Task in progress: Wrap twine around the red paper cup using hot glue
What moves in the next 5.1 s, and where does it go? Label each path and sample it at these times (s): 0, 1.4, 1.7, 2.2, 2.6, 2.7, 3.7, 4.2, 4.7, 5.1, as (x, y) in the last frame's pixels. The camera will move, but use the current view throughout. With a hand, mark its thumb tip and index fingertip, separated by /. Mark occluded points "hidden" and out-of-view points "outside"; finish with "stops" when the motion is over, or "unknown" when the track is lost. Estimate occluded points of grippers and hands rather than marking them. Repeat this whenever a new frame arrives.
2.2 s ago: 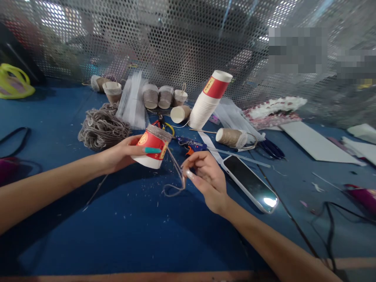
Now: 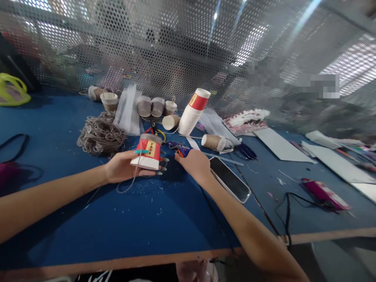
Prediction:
strand of grey-brown twine: (130, 183) (143, 186) (143, 186) (144, 187) (144, 186) (144, 186) (144, 185) (144, 185) (144, 184) (141, 188)
left hand: (141, 151)/(156, 153) (154, 161)/(150, 146) (155, 161)/(150, 147) (156, 161)/(150, 147) (155, 160)/(150, 146) (155, 160)/(150, 146) (154, 160)/(152, 149) (154, 162)/(152, 149) (154, 162)/(152, 151) (153, 157)/(144, 143)
right hand: (175, 153)/(184, 158) (175, 162)/(190, 159) (175, 163)/(188, 160) (175, 163)/(189, 162) (176, 163)/(190, 162) (176, 163)/(191, 162) (179, 161)/(193, 160) (181, 160)/(194, 159) (177, 156)/(194, 156) (182, 153)/(194, 153)

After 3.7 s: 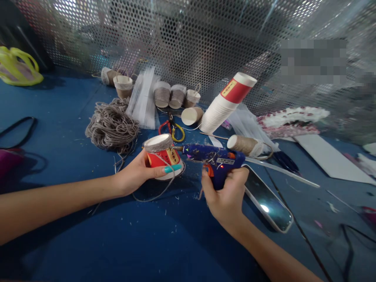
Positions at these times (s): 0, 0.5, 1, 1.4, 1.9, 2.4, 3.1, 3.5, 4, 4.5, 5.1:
blue hot glue gun: (216, 160) (217, 158) (213, 152) (203, 159) stops
left hand: (173, 168)/(169, 149) (172, 170)/(169, 150) (173, 171)/(169, 152) (171, 162)/(159, 141) (170, 175)/(167, 159) (168, 165)/(167, 155) (169, 157)/(170, 152) (167, 152)/(170, 153) (167, 147)/(170, 154) (166, 145)/(169, 152) (166, 146)/(171, 155)
right hand: (203, 170)/(223, 171) (206, 168)/(226, 170) (200, 161)/(222, 164) (208, 159)/(224, 162) (196, 192)/(197, 187) (196, 192)/(197, 192) (197, 192)/(200, 197) (197, 195)/(203, 204) (196, 195)/(200, 203) (197, 196)/(201, 204) (192, 197)/(195, 199)

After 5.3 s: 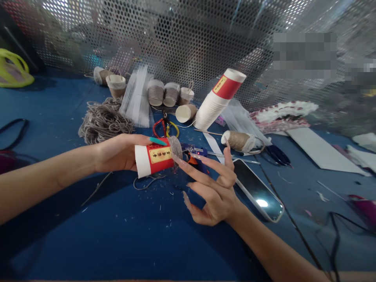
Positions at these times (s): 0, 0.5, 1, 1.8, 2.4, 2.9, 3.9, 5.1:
red and white paper cup with twine band: (157, 157) (157, 145) (172, 127) (148, 135) (150, 140) (150, 137) (157, 150) (160, 154)
blue hot glue gun: (194, 154) (194, 154) (196, 153) (195, 154) (204, 151) (211, 143) (199, 154) (202, 152)
strand of grey-brown twine: (147, 186) (156, 176) (158, 178) (159, 178) (158, 178) (170, 176) stops
left hand: (156, 139)/(161, 152) (151, 128)/(160, 138) (156, 161)/(159, 146) (149, 141)/(144, 121) (136, 144)/(157, 128) (162, 151)/(153, 129) (167, 161)/(158, 144) (168, 168)/(161, 147)
right hand: (187, 191)/(191, 195) (191, 193)/(197, 197) (195, 153)/(213, 153) (187, 157)/(206, 157) (200, 160)/(217, 146) (205, 152)/(230, 138) (189, 167)/(220, 157) (191, 165)/(223, 157)

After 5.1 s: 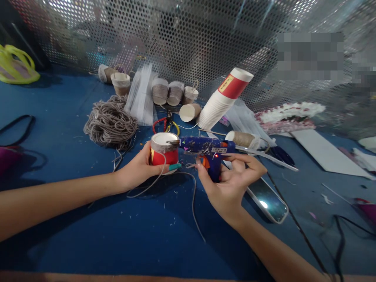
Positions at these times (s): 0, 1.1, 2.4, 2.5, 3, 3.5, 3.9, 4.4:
red and white paper cup with twine band: (165, 153) (163, 150) (161, 150) (161, 150) (159, 142) (161, 143) stops
left hand: (173, 167)/(165, 146) (171, 160)/(166, 143) (171, 161)/(166, 146) (170, 161)/(165, 147) (166, 152)/(157, 137) (165, 160)/(155, 131) (166, 163)/(160, 139) (166, 159)/(158, 138)
right hand: (196, 165)/(230, 157) (195, 165)/(226, 158) (201, 163)/(232, 154) (201, 164)/(233, 154) (198, 153)/(223, 148) (203, 177)/(202, 172) (192, 180)/(185, 177) (192, 179)/(186, 176)

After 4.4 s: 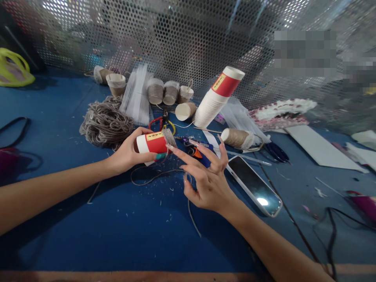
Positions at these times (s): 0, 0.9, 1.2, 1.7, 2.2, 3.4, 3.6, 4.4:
left hand: (161, 156)/(153, 136) (159, 156)/(156, 138) (159, 152)/(156, 137) (157, 147)/(156, 137) (156, 140)/(157, 136) (149, 132)/(155, 133) (150, 134)/(158, 137) (152, 136)/(159, 139)

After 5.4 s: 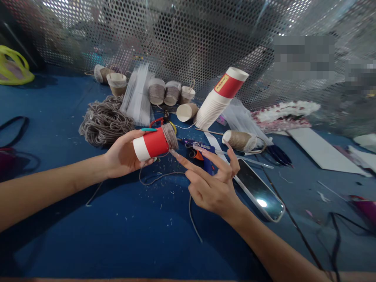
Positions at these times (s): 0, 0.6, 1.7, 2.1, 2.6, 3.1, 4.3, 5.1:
red and white paper cup with twine band: (155, 143) (159, 149) (168, 151) (161, 149) (159, 145) (159, 146) (163, 142) (155, 140)
strand of grey-brown twine: (167, 174) (167, 174) (171, 175) (171, 174) (170, 173) (170, 172) (171, 174) (175, 173)
left hand: (149, 131)/(156, 137) (154, 137)/(161, 141) (160, 144)/(169, 147) (168, 166)/(159, 142) (170, 164)/(157, 140) (170, 165)/(157, 142) (144, 121)/(167, 144) (152, 155)/(163, 140)
right hand: (196, 175)/(189, 181) (198, 178)/(192, 188) (182, 188)/(191, 157) (183, 184)/(183, 183) (183, 185)/(186, 189) (185, 184)/(186, 186) (175, 190)/(178, 187) (205, 159)/(217, 155)

